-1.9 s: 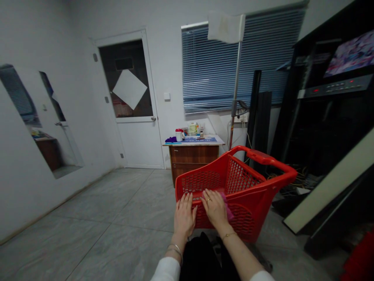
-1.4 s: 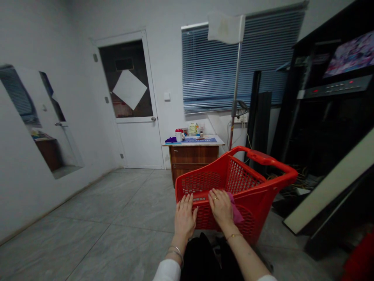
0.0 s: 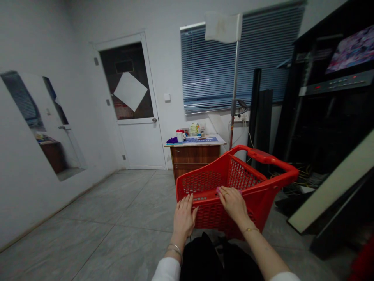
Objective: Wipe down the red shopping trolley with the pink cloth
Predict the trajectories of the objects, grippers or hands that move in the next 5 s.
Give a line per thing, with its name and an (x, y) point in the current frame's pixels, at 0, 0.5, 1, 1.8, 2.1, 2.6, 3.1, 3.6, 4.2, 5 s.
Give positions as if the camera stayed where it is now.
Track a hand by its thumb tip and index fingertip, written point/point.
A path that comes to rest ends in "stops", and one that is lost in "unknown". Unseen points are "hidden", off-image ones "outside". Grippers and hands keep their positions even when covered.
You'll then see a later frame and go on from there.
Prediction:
pink cloth: (220, 191) (210, 194) (222, 198) (249, 199) (223, 201) (225, 200) (240, 206) (252, 203) (251, 203) (226, 199)
right hand: (220, 193)/(218, 189) (210, 196)/(207, 192) (203, 198)/(201, 194) (229, 189)/(226, 186) (202, 198)/(201, 194) (206, 197)/(205, 193) (218, 193)/(216, 190) (228, 189)/(226, 187) (226, 190)/(224, 188) (206, 197)/(204, 194)

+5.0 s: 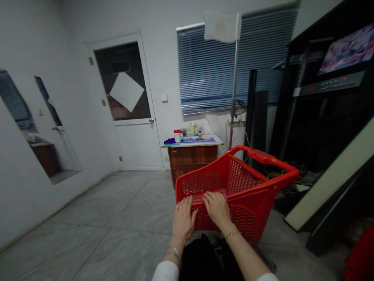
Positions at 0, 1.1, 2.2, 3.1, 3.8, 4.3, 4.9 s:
red shopping trolley: (228, 196) (229, 196) (229, 196) (228, 196) (228, 197) (225, 194) (212, 198)
pink cloth: (224, 199) (221, 200) (221, 200) (259, 208) (259, 191) (254, 202) (230, 186)
left hand: (194, 210)/(192, 197) (195, 210)/(193, 197) (194, 209)/(192, 197) (194, 209)/(192, 197) (194, 208)/(192, 196) (225, 197)/(222, 186) (204, 201)/(203, 190)
right hand: (205, 198)/(203, 195) (202, 200)/(199, 195) (201, 199)/(200, 195) (230, 189)/(229, 187) (237, 187)/(237, 189) (229, 189)/(227, 190) (231, 189)/(228, 184)

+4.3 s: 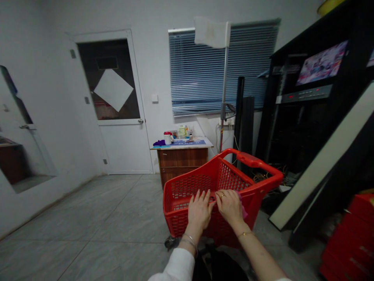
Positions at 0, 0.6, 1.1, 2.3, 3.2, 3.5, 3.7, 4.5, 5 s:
red shopping trolley: (214, 199) (200, 204) (189, 208) (192, 206) stops
pink cloth: (242, 207) (219, 191) (209, 194) (223, 183) (222, 183) (206, 196) (223, 182) (207, 194) (209, 193)
left hand: (213, 202)/(211, 191) (193, 208)/(191, 196) (194, 211)/(193, 197) stops
right hand: (218, 194)/(216, 195) (220, 194)/(217, 188) (206, 197)/(205, 193) (223, 189)/(220, 181) (223, 189)/(219, 182) (208, 201)/(203, 194) (224, 188)/(220, 181) (212, 199)/(206, 192) (213, 198)/(208, 191)

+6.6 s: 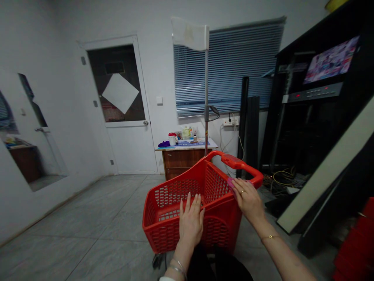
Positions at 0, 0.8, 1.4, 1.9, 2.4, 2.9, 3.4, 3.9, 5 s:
pink cloth: (231, 182) (223, 194) (220, 188) (223, 186) (216, 191) (216, 190) (217, 190) (217, 190) (228, 183)
right hand: (232, 189)/(228, 181) (214, 198)/(210, 192) (223, 192)/(219, 185) (227, 192)/(222, 185) (219, 196)/(214, 189) (221, 195)/(216, 188) (220, 195)/(215, 188) (220, 196)/(215, 189) (229, 189)/(225, 181)

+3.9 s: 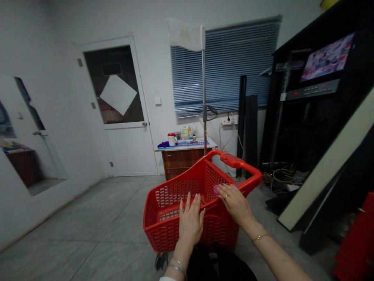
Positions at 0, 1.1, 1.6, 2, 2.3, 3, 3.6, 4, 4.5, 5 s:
pink cloth: (217, 190) (229, 182) (226, 184) (220, 188) (234, 204) (220, 187) (232, 179) (217, 190) (214, 191) (220, 195)
right hand: (221, 195)/(216, 188) (230, 188)/(226, 180) (226, 190)/(223, 182) (222, 193)/(218, 186) (213, 197)/(209, 191) (222, 192)/(218, 185) (233, 184)/(230, 178) (220, 192)/(215, 187) (216, 195)/(211, 189) (213, 197)/(208, 191)

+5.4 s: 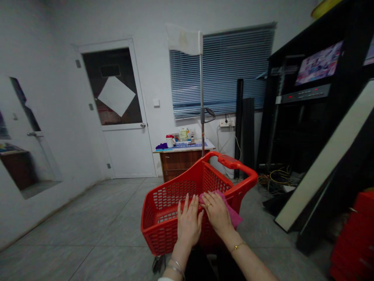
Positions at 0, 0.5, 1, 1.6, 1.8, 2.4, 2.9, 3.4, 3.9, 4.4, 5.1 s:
pink cloth: (227, 208) (233, 206) (232, 205) (226, 200) (227, 182) (248, 194) (256, 195) (254, 197) (249, 190) (233, 180) (228, 204)
right hand: (207, 201)/(203, 195) (211, 199)/(207, 193) (211, 198)/(207, 193) (210, 201)/(204, 195) (228, 188)/(226, 181) (228, 187)/(227, 180) (232, 185)/(230, 178) (229, 188)/(226, 181) (233, 185)/(231, 177) (232, 184)/(230, 178) (212, 199)/(207, 192)

